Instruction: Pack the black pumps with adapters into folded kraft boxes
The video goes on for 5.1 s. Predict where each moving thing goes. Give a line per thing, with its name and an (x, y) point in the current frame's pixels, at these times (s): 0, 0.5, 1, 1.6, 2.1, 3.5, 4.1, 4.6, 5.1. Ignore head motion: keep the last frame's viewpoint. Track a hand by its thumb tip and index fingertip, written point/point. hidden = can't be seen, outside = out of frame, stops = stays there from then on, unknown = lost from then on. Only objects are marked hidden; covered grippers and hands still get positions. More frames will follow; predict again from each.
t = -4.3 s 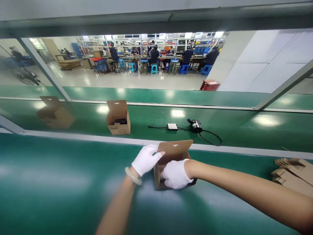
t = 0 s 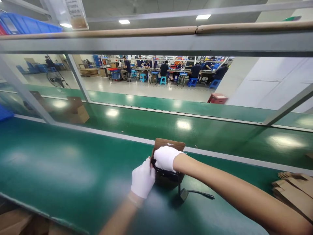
kraft cardboard box: (169, 164) (168, 163) (169, 164) (166, 163) (170, 161) (151, 124) stops
black pump with cabled adapter: (164, 171) (161, 175) (167, 176) (164, 173) (160, 166) (151, 123) stops
kraft cardboard box: (298, 195) (298, 195) (298, 195) (298, 195) (298, 195) outside outside (254, 207) outside
left hand: (149, 166)/(150, 158) (148, 167)/(149, 158) (160, 176)/(168, 164) (175, 180)/(169, 173) (164, 184)/(167, 180) (188, 148)/(185, 141) (206, 159)/(199, 151) (195, 148)/(188, 147) (199, 191)/(192, 195)
right hand: (157, 163)/(159, 162) (160, 170)/(161, 169) (190, 224)/(186, 225) (180, 158)/(176, 153) unknown

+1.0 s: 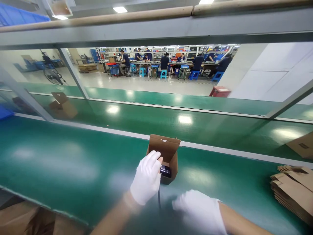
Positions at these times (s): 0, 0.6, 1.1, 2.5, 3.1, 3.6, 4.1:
kraft cardboard box: (164, 159) (163, 158) (166, 156) (149, 119) stops
black pump with cabled adapter: (164, 170) (162, 167) (157, 161) (149, 118) stops
kraft cardboard box: (297, 187) (297, 187) (297, 187) outside outside (244, 204) (199, 231)
left hand: (155, 171)/(163, 159) (170, 175)/(165, 167) (160, 179)/(163, 175) (185, 143)/(183, 135) (203, 154)/(196, 146) (190, 143)/(184, 142) (193, 186)/(187, 189)
right hand: (184, 216)/(180, 217) (176, 153)/(172, 148) unknown

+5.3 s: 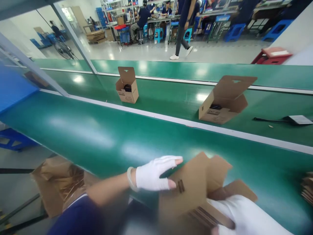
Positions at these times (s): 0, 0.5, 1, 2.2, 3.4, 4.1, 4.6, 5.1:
kraft cardboard box: (201, 196) (203, 195) (206, 193) (193, 209) (183, 163) (179, 153) (175, 140) (174, 138)
left hand: (177, 201)/(184, 170) (176, 143)/(173, 125) (195, 220)/(201, 192) (197, 228)/(201, 202) (174, 142)/(175, 147) (167, 130)/(170, 132) (161, 120)/(163, 121) (158, 119)/(161, 123)

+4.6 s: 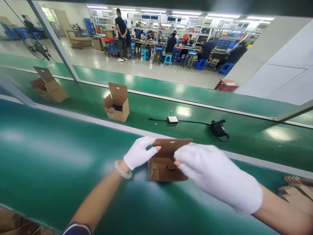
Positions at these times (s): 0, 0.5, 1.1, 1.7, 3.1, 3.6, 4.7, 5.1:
kraft cardboard box: (169, 161) (167, 159) (141, 143) (141, 143) (141, 143) (150, 158) (170, 163) (169, 160)
black pump with cabled adapter: (219, 129) (219, 129) (199, 121) (224, 150) hidden hidden (182, 199) (187, 192)
left hand: (160, 147)/(162, 147) (157, 145)/(158, 148) (127, 136)/(124, 124) (226, 152)/(224, 144) unknown
right hand: (179, 155)/(180, 160) (163, 176)/(162, 177) (196, 126)/(203, 126) (217, 156)/(212, 146) unknown

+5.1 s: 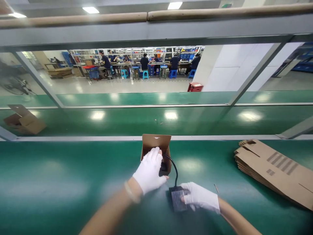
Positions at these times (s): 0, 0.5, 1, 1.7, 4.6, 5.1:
kraft cardboard box: (156, 155) (156, 155) (158, 155) (158, 152) (136, 113) (136, 113)
black pump with cabled adapter: (163, 166) (162, 168) (151, 158) (153, 154) (137, 110) (137, 110)
left hand: (166, 178)/(162, 153) (162, 174)/(160, 157) (159, 176)/(159, 165) (153, 169)/(152, 147) unknown
right hand: (184, 203)/(179, 199) (178, 145)/(175, 144) (157, 160)/(155, 156) (159, 158)/(155, 155) (242, 172)/(229, 171) unknown

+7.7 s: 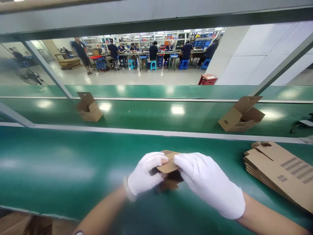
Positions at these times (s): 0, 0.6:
left hand: (165, 174)/(167, 160) (158, 156)/(161, 157)
right hand: (186, 165)/(178, 166) (168, 153)/(171, 156)

